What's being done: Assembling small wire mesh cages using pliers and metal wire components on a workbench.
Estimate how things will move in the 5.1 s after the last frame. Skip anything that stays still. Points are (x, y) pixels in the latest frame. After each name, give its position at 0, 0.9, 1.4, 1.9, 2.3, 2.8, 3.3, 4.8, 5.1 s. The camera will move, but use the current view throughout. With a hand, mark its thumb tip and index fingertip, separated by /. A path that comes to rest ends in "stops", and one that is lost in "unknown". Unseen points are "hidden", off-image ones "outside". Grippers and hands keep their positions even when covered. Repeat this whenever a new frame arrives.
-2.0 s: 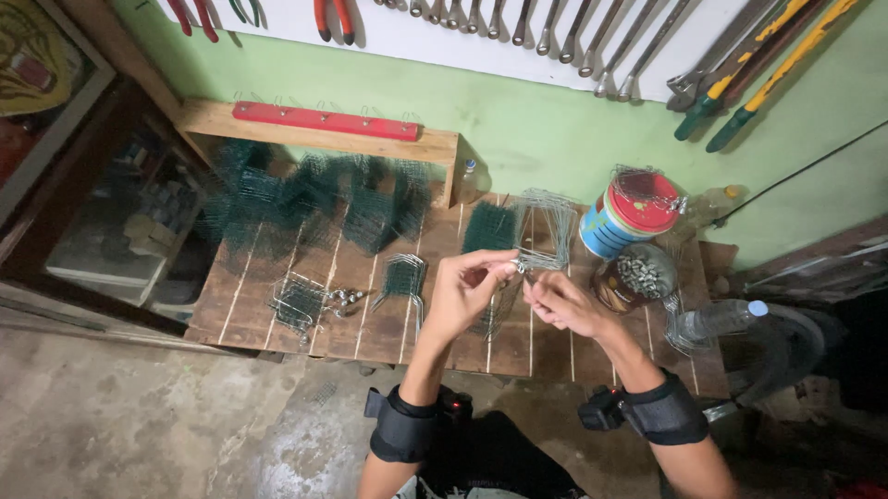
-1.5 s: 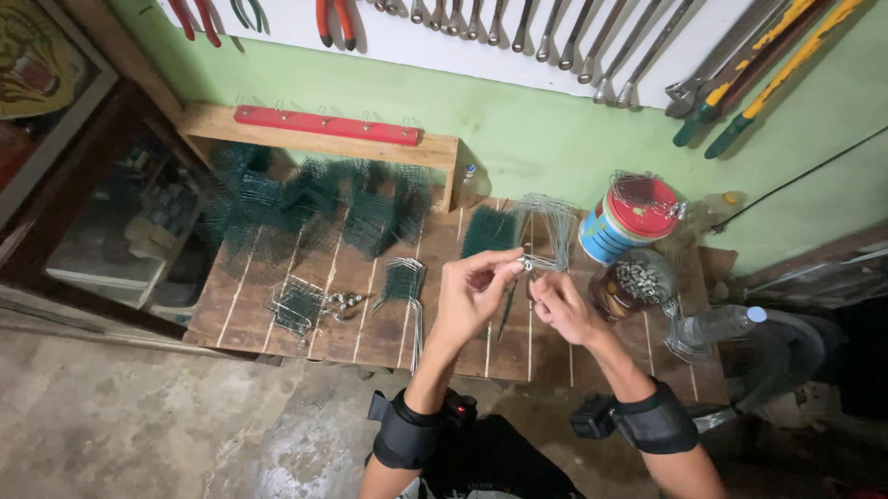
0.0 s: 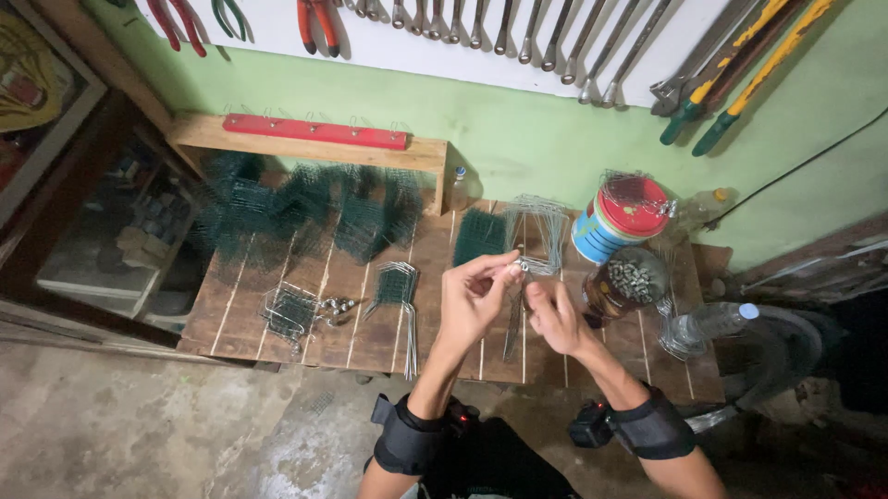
red-handled pliers: (531, 283) (532, 279) (535, 282) (537, 279) (541, 283) (546, 283) (558, 291) (541, 305) (534, 333)
wire mesh panel with metal fitting: (515, 288) (517, 286) (520, 288) (520, 286) (523, 288) (527, 283) (514, 279) (481, 264) (470, 257)
left hand: (512, 270)/(515, 253) (512, 268)/(514, 250) (511, 269)/(517, 254) (514, 269)/(516, 248) (518, 273)/(521, 253) (520, 273)/(519, 254) (514, 274)/(512, 257) (495, 265)/(487, 249) (477, 256)/(467, 243)
right hand: (538, 287)/(537, 302) (523, 278)/(520, 279) (528, 282)/(521, 284) (528, 280)/(542, 293) (539, 286)/(539, 289) (534, 282)/(540, 291) (534, 285)/(543, 281) (534, 317)/(540, 314) (531, 343)/(534, 342)

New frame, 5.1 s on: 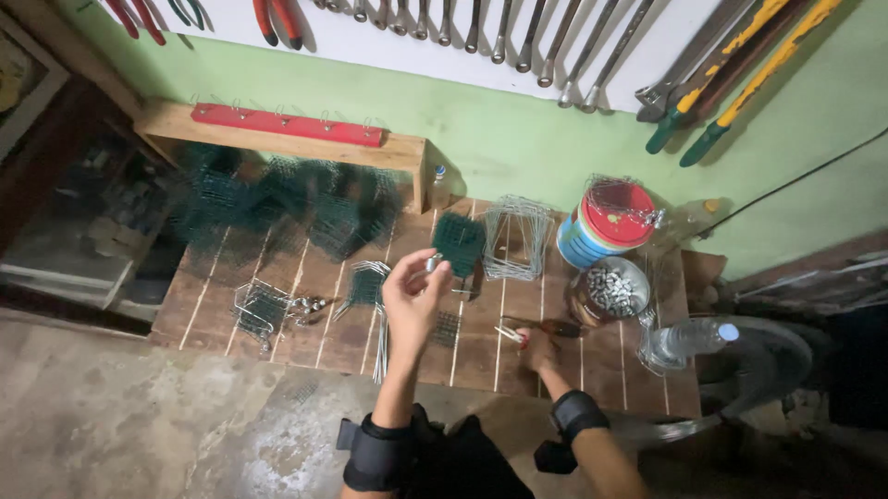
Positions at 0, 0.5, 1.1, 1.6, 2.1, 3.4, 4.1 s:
orange and black screwdriver: (552, 327) (560, 310) (577, 301) (586, 338) (586, 344) (582, 371) (585, 368)
wire mesh panel with metal fitting: (437, 268) (457, 259) (475, 266) (494, 263) (498, 263) (499, 272) (501, 277)
left hand: (444, 267)/(434, 252) (446, 262)/(447, 248) (467, 272)/(464, 259) (492, 271)/(483, 249) (496, 276)/(486, 252) (490, 277)/(490, 263) (492, 279)/(493, 266)
right hand: (519, 343)/(522, 341) (541, 324)/(544, 308) (569, 303)/(566, 294) (579, 329)/(557, 307) (584, 333)/(557, 314) (566, 345)/(547, 321) (556, 339)/(548, 317)

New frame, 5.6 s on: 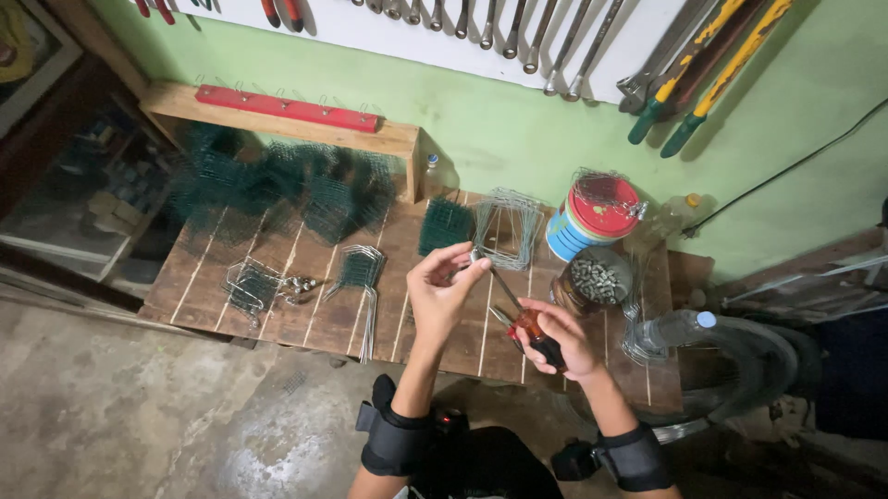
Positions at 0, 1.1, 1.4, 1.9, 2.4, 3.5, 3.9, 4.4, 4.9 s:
red-handled pliers: (511, 330) (511, 330) (511, 330) (513, 322) (488, 255) (471, 275) (466, 274) (473, 278) (477, 281)
orange and black screwdriver: (523, 316) (541, 311) (537, 327) stops
wire mesh panel with metal fitting: (479, 259) (478, 271) (477, 274) (462, 264) (472, 272) (482, 282) stops
left hand: (484, 265)/(472, 245) (460, 267)/(459, 256) (458, 266)/(460, 256) (456, 266)/(459, 253) (475, 263)/(475, 243) stops
right hand: (543, 317)/(519, 301) (537, 336)/(535, 326) (522, 329)/(530, 322) (510, 328)/(518, 323) (504, 279)/(500, 246) (491, 275)/(513, 267) (487, 269)/(501, 259) (487, 271)/(495, 257) (489, 272)/(501, 266)

